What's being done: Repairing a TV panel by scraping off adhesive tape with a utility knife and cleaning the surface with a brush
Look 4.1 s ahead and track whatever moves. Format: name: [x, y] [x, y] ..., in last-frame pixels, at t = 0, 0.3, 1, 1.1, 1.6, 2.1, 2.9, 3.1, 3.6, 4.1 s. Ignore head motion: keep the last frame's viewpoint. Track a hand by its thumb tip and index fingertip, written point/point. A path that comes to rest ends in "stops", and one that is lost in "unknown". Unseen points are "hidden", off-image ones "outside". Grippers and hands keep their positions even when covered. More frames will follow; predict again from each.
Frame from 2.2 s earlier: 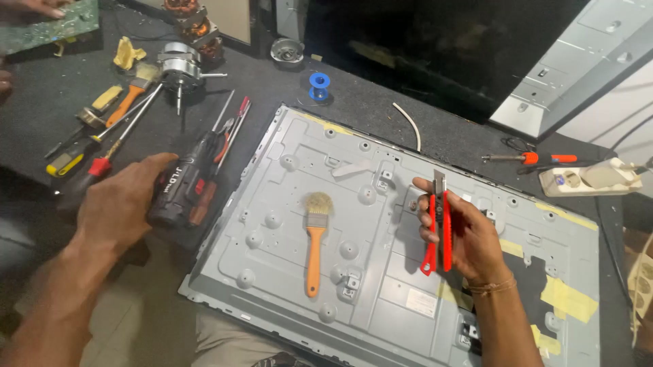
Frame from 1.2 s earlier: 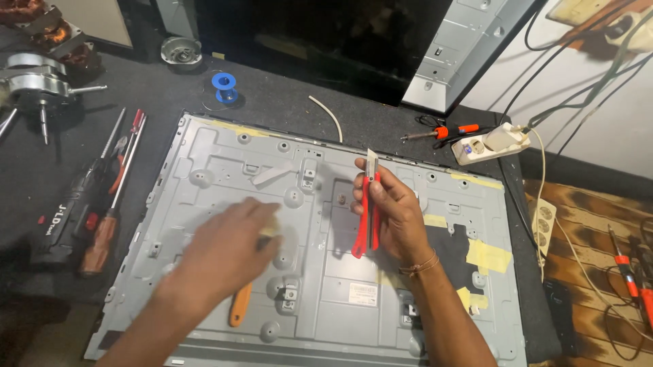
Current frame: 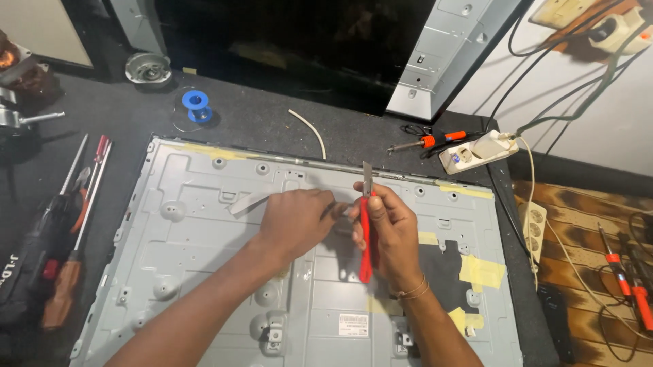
red utility knife: [367, 222] [360, 216] [337, 227] [336, 227] [337, 223] [334, 223] [334, 230] [335, 224] [338, 213] [344, 224]
left hand: [343, 206]/[324, 212] [338, 204]/[331, 218] [354, 205]/[361, 224] [353, 204]/[358, 224] [349, 214]/[348, 233] [349, 214]/[344, 241] [351, 213]/[352, 235] [347, 207]/[353, 225] [333, 202]/[362, 193] [338, 204]/[368, 196]
right hand: [374, 195]/[356, 185] [374, 192]/[359, 181] [362, 198]/[346, 184] [358, 201]/[342, 187] [356, 200]/[341, 191] [358, 202]/[343, 195] [357, 200]/[342, 196] [358, 201]/[343, 194] [345, 210]/[329, 195] [347, 213]/[326, 221]

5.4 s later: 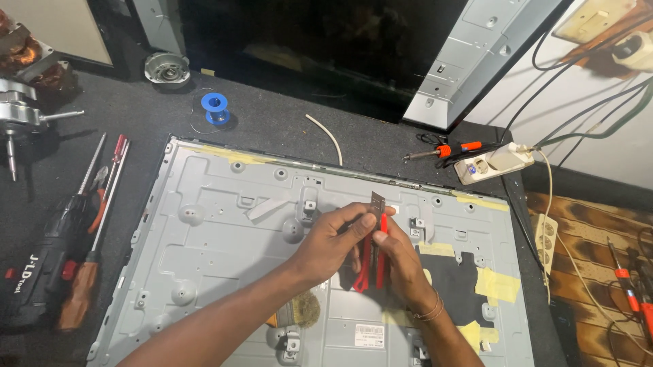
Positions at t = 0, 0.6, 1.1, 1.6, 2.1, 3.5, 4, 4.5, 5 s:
red utility knife: [372, 242] [365, 233] [362, 226] [373, 229] [365, 227] [355, 251] [365, 249] [369, 248] [373, 248]
left hand: [372, 217]/[391, 215] [373, 212]/[378, 210] [363, 203]/[371, 204] [371, 209]/[377, 211] [363, 208]/[367, 224] [368, 227]/[371, 225] [377, 231]/[385, 216] [381, 231]/[386, 216] [389, 231]/[393, 214]
right hand: [375, 233]/[355, 228] [358, 234]/[341, 220] [363, 227]/[346, 214] [377, 219]/[357, 226] [374, 214]/[352, 232] [440, 185]/[431, 185] [429, 189]/[423, 185] stops

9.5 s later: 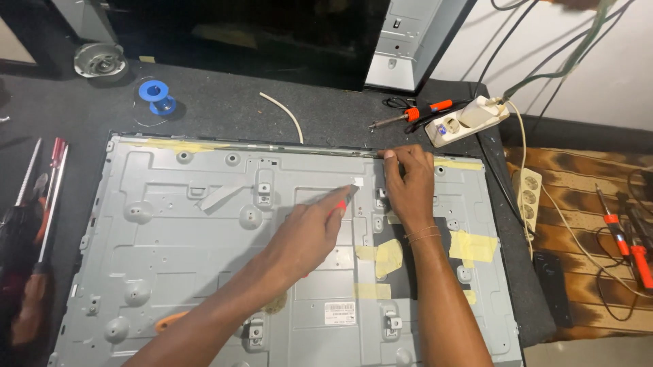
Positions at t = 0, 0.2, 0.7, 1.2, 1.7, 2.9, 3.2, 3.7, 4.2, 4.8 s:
left hand: [338, 209]/[351, 189] [334, 212]/[340, 187] [334, 213]/[339, 190] [340, 209]/[344, 186] [343, 212]/[347, 191] [336, 211]/[340, 191] stops

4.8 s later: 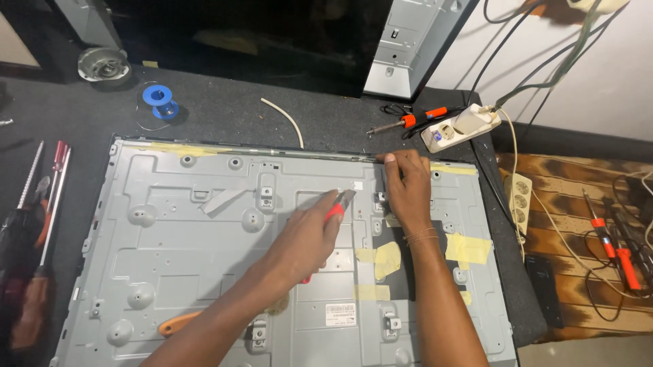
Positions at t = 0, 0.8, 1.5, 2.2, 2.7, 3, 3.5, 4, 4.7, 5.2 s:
red utility knife: [325, 233] [302, 194] [302, 195] [303, 196] [304, 195] [305, 195] [307, 196] [307, 198] [308, 202] [310, 205]
left hand: [340, 216]/[338, 194] [322, 205]/[339, 193] [319, 205]/[339, 193] [321, 208]/[338, 194] [324, 209]/[340, 194] [326, 209]/[340, 194] [329, 208]/[342, 196] [326, 211]/[342, 196] [328, 213]/[342, 199] [331, 213]/[343, 200]
right hand: [389, 155]/[377, 158] [382, 159]/[376, 160] [356, 199]/[365, 156] stops

